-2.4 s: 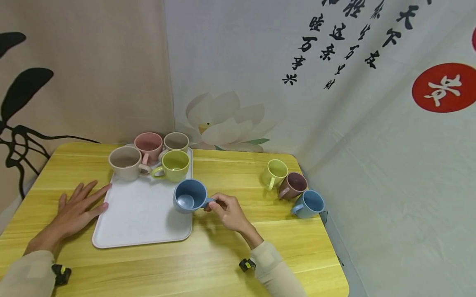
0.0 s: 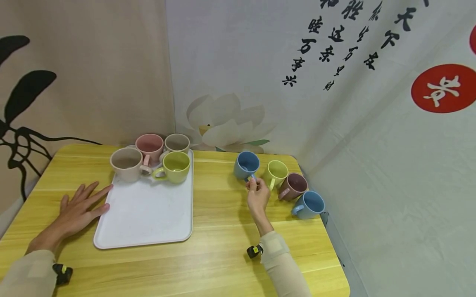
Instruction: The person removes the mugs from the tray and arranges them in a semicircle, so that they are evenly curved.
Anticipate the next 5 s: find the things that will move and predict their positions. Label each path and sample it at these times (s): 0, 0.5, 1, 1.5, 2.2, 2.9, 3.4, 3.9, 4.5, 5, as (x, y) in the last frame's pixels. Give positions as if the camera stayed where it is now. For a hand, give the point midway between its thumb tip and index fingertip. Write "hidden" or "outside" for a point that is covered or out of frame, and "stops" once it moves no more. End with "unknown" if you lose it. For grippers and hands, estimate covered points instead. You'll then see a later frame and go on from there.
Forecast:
blue mug: (246, 165) (246, 165) (246, 165) (245, 166) (252, 164) (256, 164) stops
right hand: (246, 180) (246, 179) (245, 178) (244, 178) (249, 176) (250, 176) (250, 176) (244, 174) (216, 179) (185, 185)

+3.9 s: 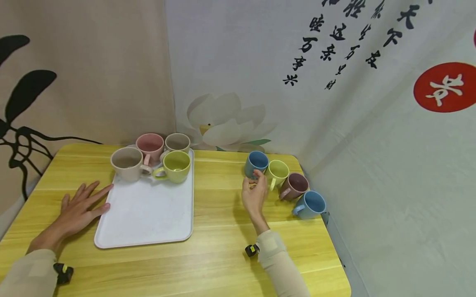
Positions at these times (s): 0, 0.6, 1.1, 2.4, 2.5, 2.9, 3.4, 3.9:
right hand: (245, 174) (217, 179) (185, 184) (147, 183) (146, 182) (145, 181) (154, 185) (168, 185)

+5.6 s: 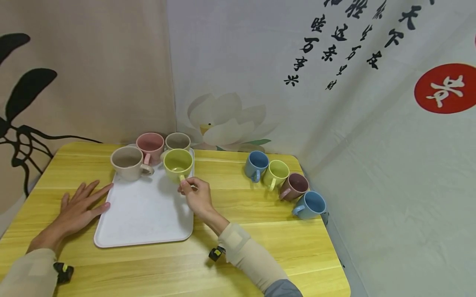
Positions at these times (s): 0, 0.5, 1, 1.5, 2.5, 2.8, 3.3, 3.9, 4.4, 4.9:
yellow-green mug: (178, 165) (193, 165) (210, 163) (225, 163) (237, 163) stops
right hand: (176, 183) (190, 182) (207, 180) (219, 177) (229, 177) (230, 178) (230, 177) (234, 178) (227, 177) (207, 174)

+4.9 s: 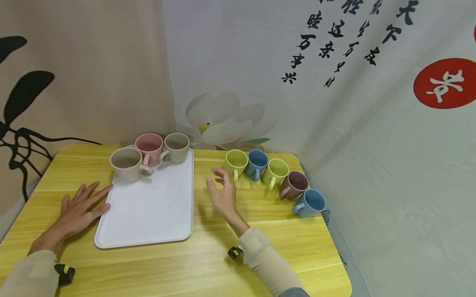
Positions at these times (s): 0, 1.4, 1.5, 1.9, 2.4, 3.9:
small beige mug: (176, 147) (176, 147) (176, 147) (176, 147) (176, 147) (181, 157)
right hand: (206, 173) (163, 165) (161, 164) (156, 161) (155, 159) (179, 169)

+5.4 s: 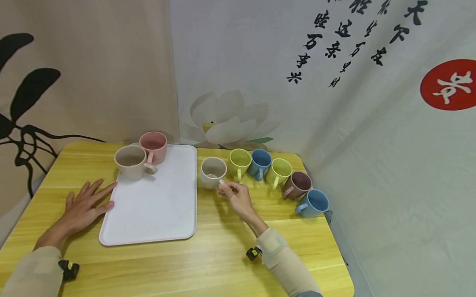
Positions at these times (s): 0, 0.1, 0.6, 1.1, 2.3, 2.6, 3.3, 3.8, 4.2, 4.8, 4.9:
right hand: (217, 187) (218, 187) (223, 187) (224, 187) (230, 181) (218, 177) (168, 175) (151, 169) (145, 164) (141, 163) (141, 163)

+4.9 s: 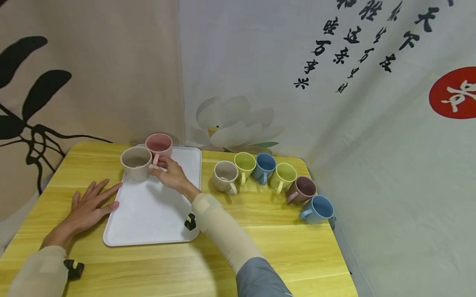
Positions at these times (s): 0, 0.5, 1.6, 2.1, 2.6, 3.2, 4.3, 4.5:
pink mug: (159, 147) (161, 149) (173, 154) (190, 169) (205, 182) (214, 192) stops
right hand: (147, 164) (159, 161) (176, 166) (195, 182) (212, 196) (222, 205) stops

